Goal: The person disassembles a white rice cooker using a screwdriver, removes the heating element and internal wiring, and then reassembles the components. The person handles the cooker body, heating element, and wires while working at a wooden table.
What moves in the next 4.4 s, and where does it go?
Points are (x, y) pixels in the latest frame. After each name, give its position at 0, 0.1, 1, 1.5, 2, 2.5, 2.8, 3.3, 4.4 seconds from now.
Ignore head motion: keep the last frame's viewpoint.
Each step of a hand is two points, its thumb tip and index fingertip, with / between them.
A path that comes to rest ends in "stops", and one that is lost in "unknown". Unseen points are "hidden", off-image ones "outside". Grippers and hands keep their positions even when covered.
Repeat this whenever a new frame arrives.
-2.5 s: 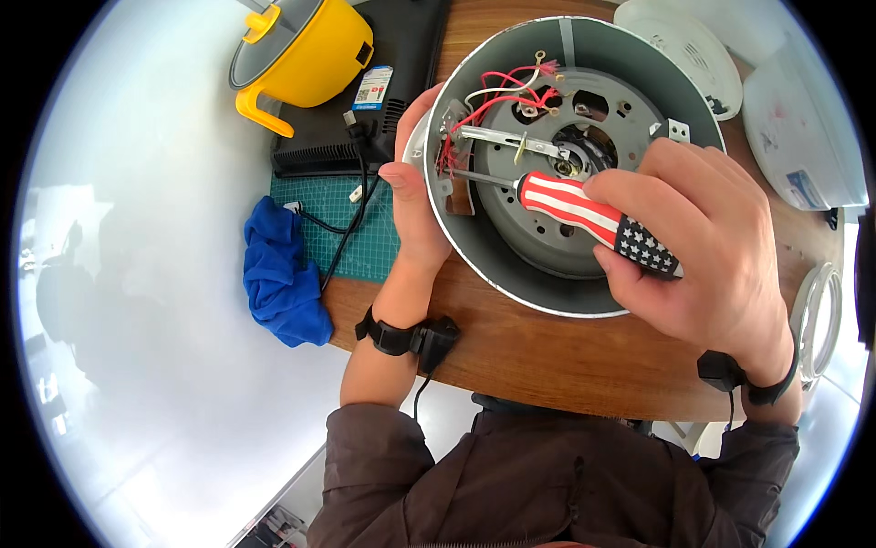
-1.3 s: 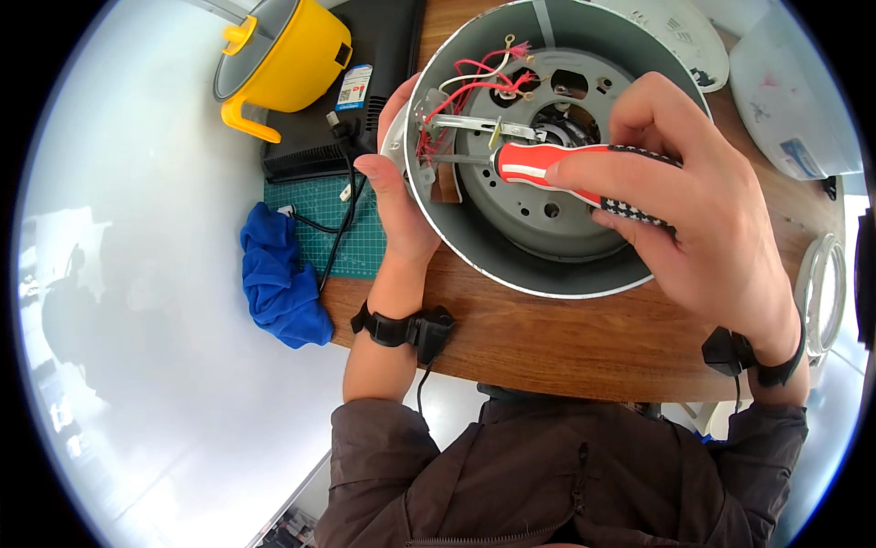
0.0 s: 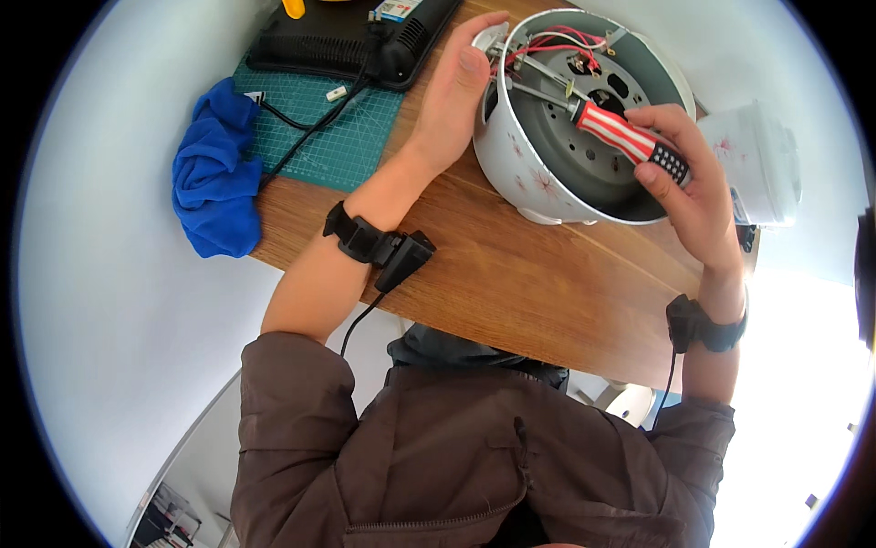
white rice cooker body: (586, 118) (583, 120) (598, 119) (601, 127) (596, 126) stops
stars-and-stripes screwdriver: (604, 125) (602, 126) (606, 131) (605, 139) (600, 141) (605, 144) (595, 144) (593, 138) (611, 137)
white control panel cover: (489, 40) (487, 38) (488, 47) (495, 59) (487, 62) (491, 61) (493, 61) (488, 58) (485, 56)
left hand: (472, 51)/(501, 16) (467, 46)/(497, 12) (470, 71)/(494, 16) (479, 101)/(493, 21) (472, 101)/(489, 25) unknown
right hand: (638, 164)/(631, 119) (645, 156)/(628, 125) (639, 162)/(637, 123) (676, 127)/(648, 152) (651, 152)/(645, 146) (642, 178)/(651, 140) (642, 174)/(644, 133) (635, 183)/(644, 128) (643, 167)/(657, 112)

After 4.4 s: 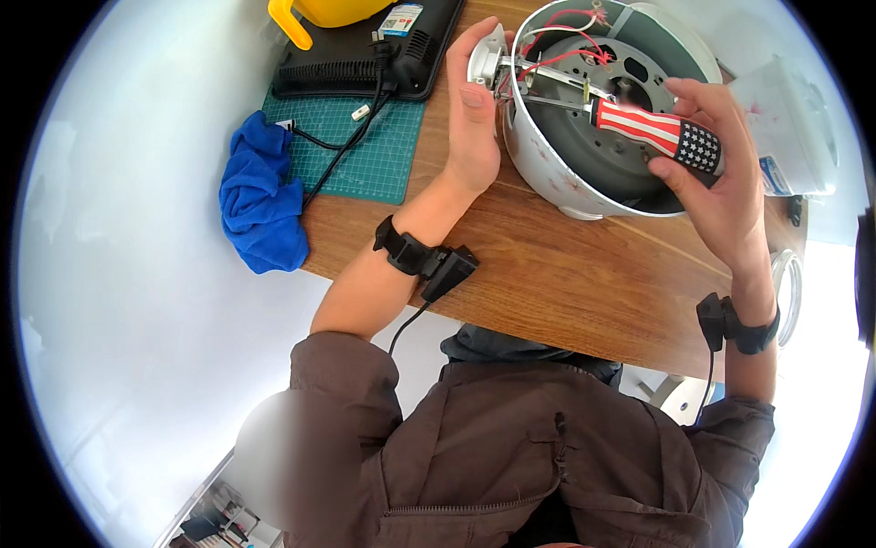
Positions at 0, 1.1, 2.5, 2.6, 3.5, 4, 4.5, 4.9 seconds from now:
stars-and-stripes screwdriver: (627, 121) (619, 121) (620, 129) (620, 129) (618, 133) (623, 132) (640, 142) (669, 153)
small metal screw: hidden hidden hidden hidden hidden hidden (522, 101) (556, 97)
right hand: (667, 147)/(668, 86) (672, 160)/(666, 107) (669, 166)/(664, 136) (669, 163)/(667, 126) (654, 166)/(652, 118) (657, 173)/(654, 138) (673, 182)/(676, 146) (697, 201)/(712, 164)

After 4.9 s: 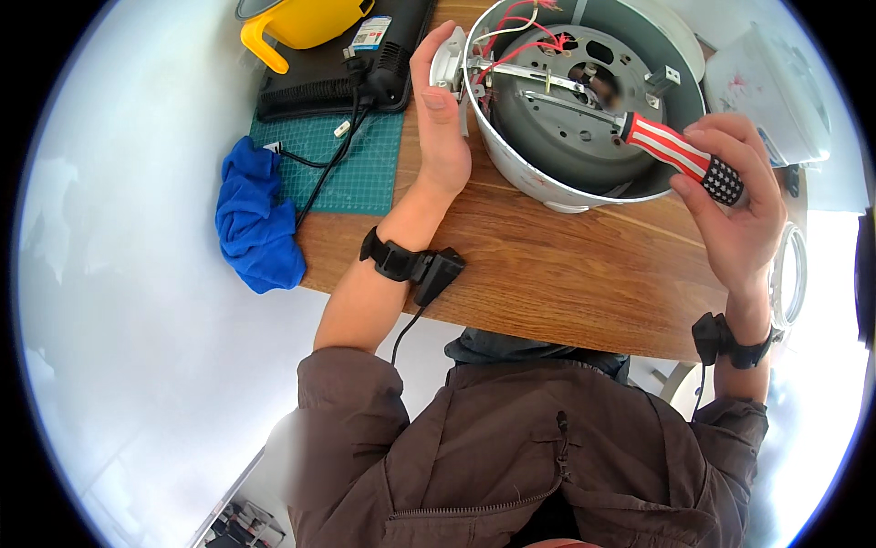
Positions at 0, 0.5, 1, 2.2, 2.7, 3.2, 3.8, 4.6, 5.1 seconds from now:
white rice cooker body: (584, 97) (574, 96) (544, 90) (552, 97) (566, 93) (570, 94) (572, 96) (575, 99) (567, 109)
stars-and-stripes screwdriver: (646, 136) (751, 228) (715, 243) (731, 266) (731, 266) (720, 246) (775, 222) (604, 57) (593, 59)
white control panel cover: (446, 63) (434, 65) hidden hidden (425, 61) (425, 70) (432, 73) stops
small metal screw: (524, 93) (695, 136) (687, 182) (691, 164) hidden hidden hidden hidden hidden
left hand: (429, 101)/(448, 28) (415, 93)/(444, 29) (392, 75)/(420, 32) (405, 73)/(428, 31) (413, 86)/(425, 33) (434, 88)/(418, 33) (442, 87)/(424, 34) (473, 88)/(424, 32) (471, 87)/(414, 30)
right hand: (682, 182)/(692, 142) (753, 266)/(777, 237) (716, 271)/(732, 255) (687, 179)/(694, 177) (709, 204)/(717, 192) (724, 271)/(741, 259) (764, 254)/(785, 237) (654, 101)/(650, 61) (629, 94)/(624, 55)

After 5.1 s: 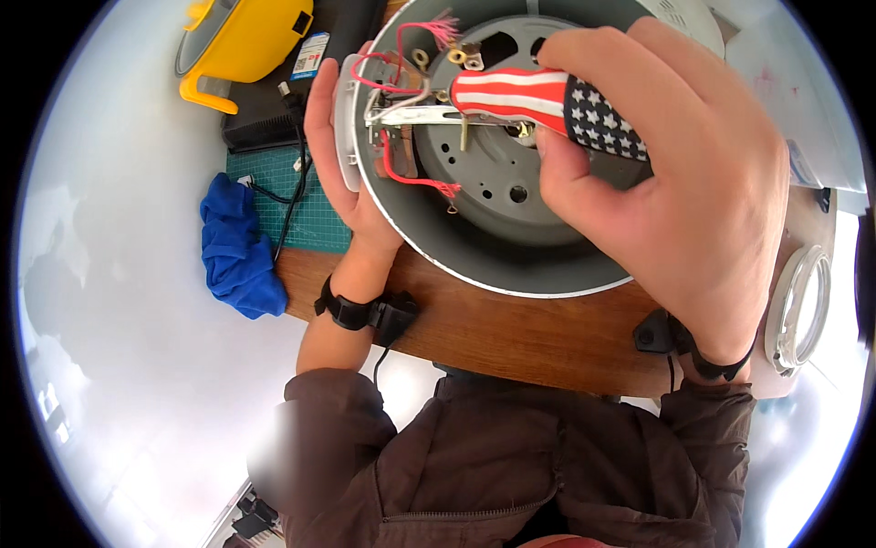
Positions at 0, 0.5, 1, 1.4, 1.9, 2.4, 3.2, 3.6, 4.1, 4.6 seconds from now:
stars-and-stripes screwdriver: (495, 93) (501, 93) (502, 91) (504, 86) (500, 73) (483, 82) (495, 72) (499, 67) (500, 66) (506, 60)
white control panel cover: (345, 121) (341, 125) (348, 127) (352, 126) (351, 124) (348, 122) (346, 128) (345, 127) (343, 131) (339, 138)
left hand: (387, 131)/(321, 68) (380, 137)/(318, 71) (386, 143)/(329, 70) (389, 135)/(342, 68) (384, 131)/(341, 68) (390, 127)/(339, 68) (390, 141)/(349, 68) (371, 128)/(344, 70) (377, 128)/(339, 75) (391, 157)/(323, 86)
right hand: (584, 123)/(564, 67) (587, 126)/(572, 68) (591, 119)/(576, 59) (613, 133)/(596, 70) (598, 128)/(568, 42) (584, 131)/(545, 56) (603, 126)/(577, 60) (599, 122)/(572, 52) (598, 112)/(576, 47) (601, 98)/(581, 42)

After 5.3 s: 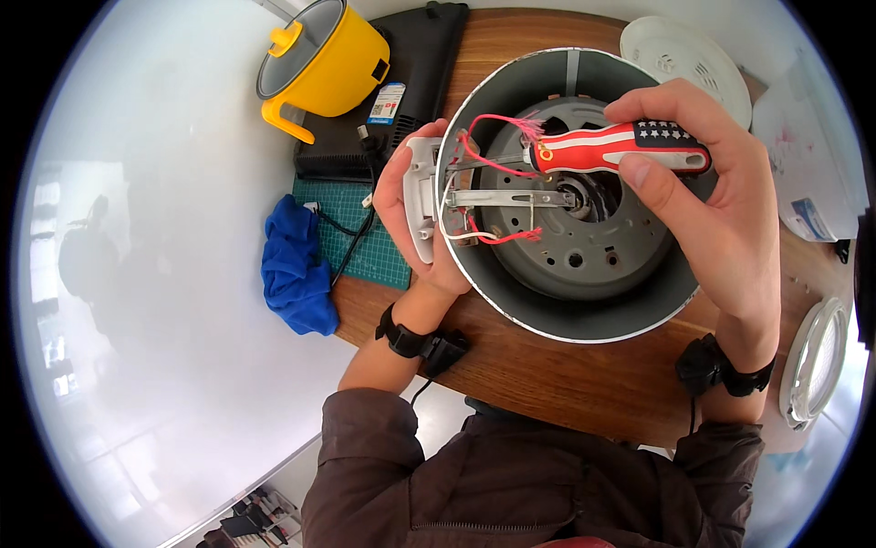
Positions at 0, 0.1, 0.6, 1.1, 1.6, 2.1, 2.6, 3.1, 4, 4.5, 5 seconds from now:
white rice cooker body: (575, 195) (574, 195) (576, 195) (584, 195) (592, 192) (595, 192) (580, 192) (577, 192) (587, 191) (586, 192) (576, 193)
stars-and-stripes screwdriver: (568, 151) (568, 151) (569, 152) (578, 147) (580, 148) (580, 149) (574, 153) (569, 152) (587, 147) (596, 145) (582, 150)
white control panel cover: (420, 197) (420, 198) (423, 199) (427, 196) (421, 192) (413, 188) (408, 177) (406, 171) (444, 180) (444, 180) hidden
left hand: (459, 205)/(406, 145) (461, 206)/(406, 146) (463, 205)/(407, 148) (461, 219)/(410, 143) (469, 213)/(400, 141) (400, 229)/(392, 131) (385, 189)/(388, 125) (393, 160)/(388, 126) (452, 164)/(459, 138) (444, 170)/(459, 142) (444, 186)/(464, 146)
right hand: (631, 164)/(625, 126) (632, 163)/(626, 126) (630, 158)/(623, 123) (633, 142)/(621, 113) (641, 146)/(625, 114) (641, 143)/(627, 115) (638, 157)/(625, 119) (634, 153)/(623, 117) (649, 144)/(636, 112) (660, 147)/(647, 108) (652, 160)/(639, 119)

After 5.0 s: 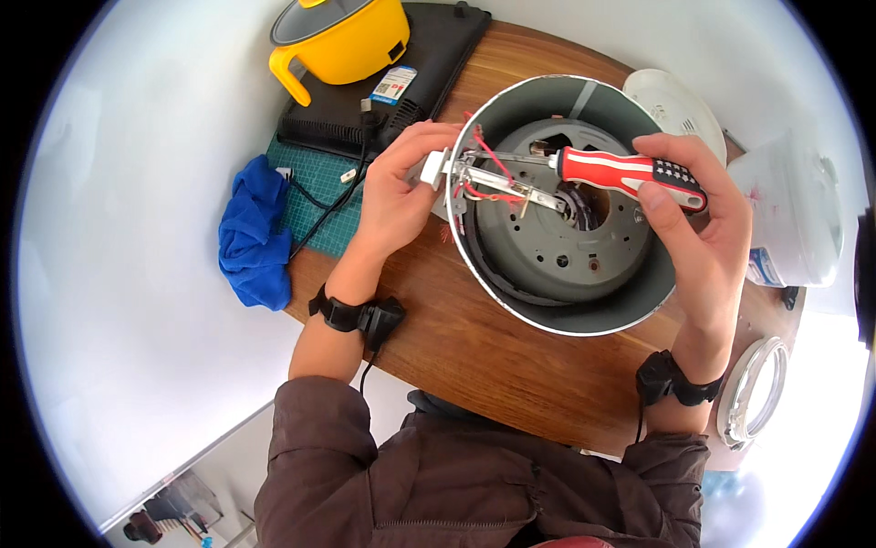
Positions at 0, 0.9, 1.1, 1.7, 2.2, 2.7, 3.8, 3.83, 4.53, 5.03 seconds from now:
stars-and-stripes screwdriver: (589, 166) (608, 166) (656, 160) (715, 328) (705, 338) (695, 337) (695, 342) (695, 342) (693, 348) (717, 357)
small metal screw: hidden (491, 142) (529, 119) (679, 287) (676, 285) (676, 285) (676, 285) (676, 285) hidden hidden
left hand: (433, 176)/(466, 141) (473, 190)/(464, 148) (478, 187)/(464, 150) (442, 159)/(432, 127) (439, 160)/(434, 123) (411, 281)/(402, 254) (643, 336)/(684, 300) (644, 335)/(685, 300) (644, 322)/(679, 289) (668, 313)/(691, 255)
right hand: (647, 187)/(642, 152) (671, 194)/(671, 154) (721, 202)/(719, 161) (732, 352)/(738, 337) (720, 362)/(723, 348) (710, 362)/(715, 347) (707, 369)/(711, 360) (707, 369)/(711, 360) (704, 373)/(709, 362) (734, 381)/(731, 370)

